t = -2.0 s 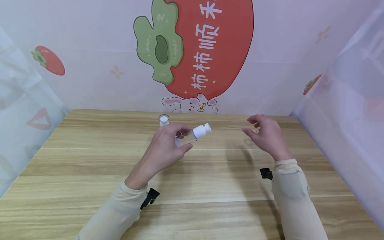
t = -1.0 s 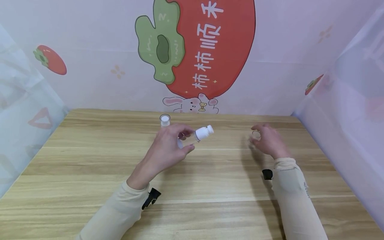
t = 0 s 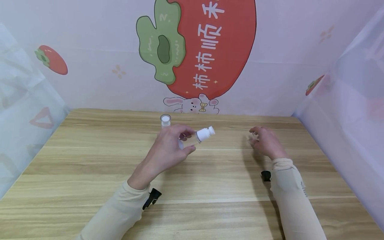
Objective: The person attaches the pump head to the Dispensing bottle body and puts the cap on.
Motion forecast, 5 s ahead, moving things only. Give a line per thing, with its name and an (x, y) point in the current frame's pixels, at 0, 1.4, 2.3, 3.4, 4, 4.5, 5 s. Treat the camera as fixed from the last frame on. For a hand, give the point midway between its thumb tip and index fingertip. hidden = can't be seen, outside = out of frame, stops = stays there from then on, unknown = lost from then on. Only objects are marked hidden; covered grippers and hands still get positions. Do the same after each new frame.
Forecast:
clear plastic cap: (254, 138) (254, 130) (246, 125) (233, 129) (227, 132) (223, 133) (220, 134)
right hand: (247, 136) (246, 126) (237, 121) (230, 130) (224, 132) (219, 134) (216, 136)

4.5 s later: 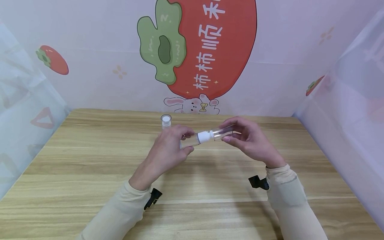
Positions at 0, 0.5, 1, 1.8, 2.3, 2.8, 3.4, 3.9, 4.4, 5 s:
clear dispensing bottle with white pump: (196, 139) (198, 140) (199, 141) (200, 143) (200, 143) (199, 144) (199, 144) (199, 144) (197, 144) (186, 136)
clear plastic cap: (223, 133) (220, 134) (218, 135) (212, 139) (210, 140) (210, 141) (210, 141) (210, 141) (208, 142) (197, 131)
left hand: (191, 144) (192, 144) (193, 145) (195, 147) (196, 147) (196, 148) (197, 148) (197, 148) (193, 150) (183, 140)
right hand: (220, 134) (217, 136) (214, 137) (209, 141) (207, 141) (206, 143) (207, 142) (206, 142) (205, 141) (213, 137)

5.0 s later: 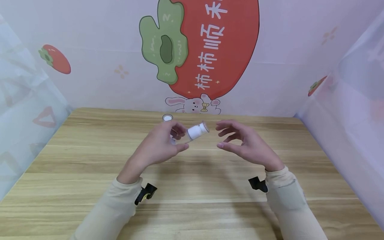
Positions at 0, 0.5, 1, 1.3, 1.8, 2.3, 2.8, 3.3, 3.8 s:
clear dispensing bottle with white pump: (188, 135) (169, 115) (156, 110) (151, 111) (148, 116) (147, 124) (146, 128) stops
clear plastic cap: (198, 131) (176, 105) (159, 98) (152, 98) (147, 106) (146, 114) (146, 119) stops
left hand: (184, 140) (168, 120) (154, 112) (149, 112) (146, 117) (144, 124) (144, 129) stops
right hand: (214, 137) (215, 137) (213, 139) (213, 140) (211, 143) stops

